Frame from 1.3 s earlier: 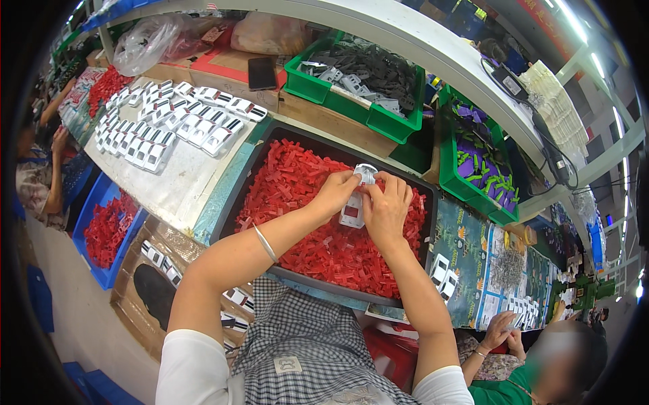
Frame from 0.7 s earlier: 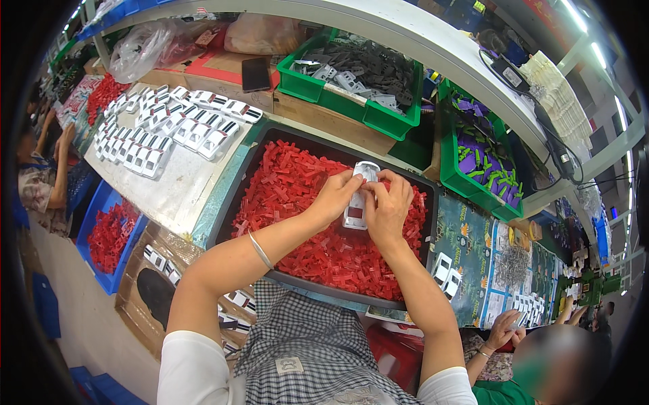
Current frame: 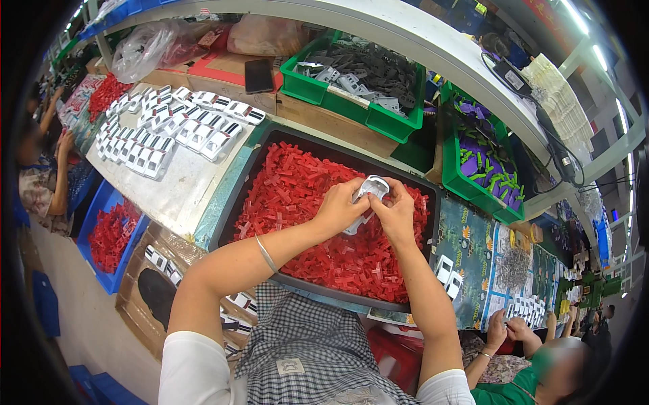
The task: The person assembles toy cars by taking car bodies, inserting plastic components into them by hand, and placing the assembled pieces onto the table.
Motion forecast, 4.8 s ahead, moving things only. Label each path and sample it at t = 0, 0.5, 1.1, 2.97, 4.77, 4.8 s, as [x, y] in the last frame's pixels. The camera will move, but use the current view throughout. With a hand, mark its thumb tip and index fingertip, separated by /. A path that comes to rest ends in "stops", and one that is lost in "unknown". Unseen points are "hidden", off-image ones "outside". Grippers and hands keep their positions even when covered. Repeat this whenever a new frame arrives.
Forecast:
white toy car body: [365, 201] [365, 201] [340, 151] [166, 161] stops
white toy car body: [443, 268] [443, 268] hidden [340, 192] [347, 206] [347, 206]
left hand: [368, 197]/[368, 188] [366, 197]/[367, 189] [330, 161]/[332, 136] [347, 185]/[346, 173] [352, 186]/[357, 187] [353, 186]/[358, 187]
right hand: [370, 195]/[378, 179] [369, 196]/[376, 180] [422, 222]/[428, 209] [376, 218]/[376, 202] [356, 208]/[357, 202] [357, 208]/[358, 202]

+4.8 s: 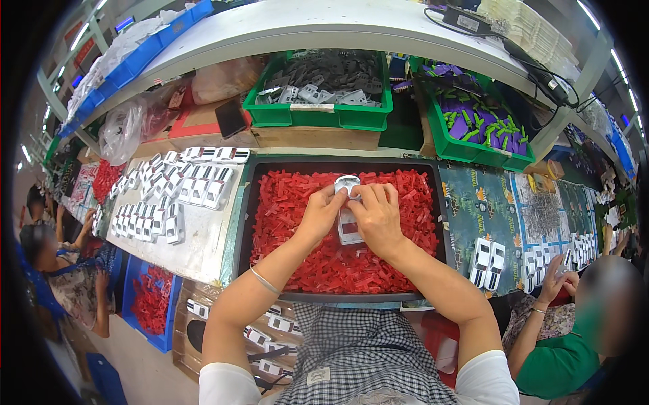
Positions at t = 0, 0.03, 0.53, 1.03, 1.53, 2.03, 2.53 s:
right hand: [355, 210]/[353, 204] [355, 210]/[353, 204] [358, 209]/[356, 201] [358, 213]/[358, 206] [355, 212]/[354, 202] [359, 207]/[357, 201] [358, 203]/[360, 178]

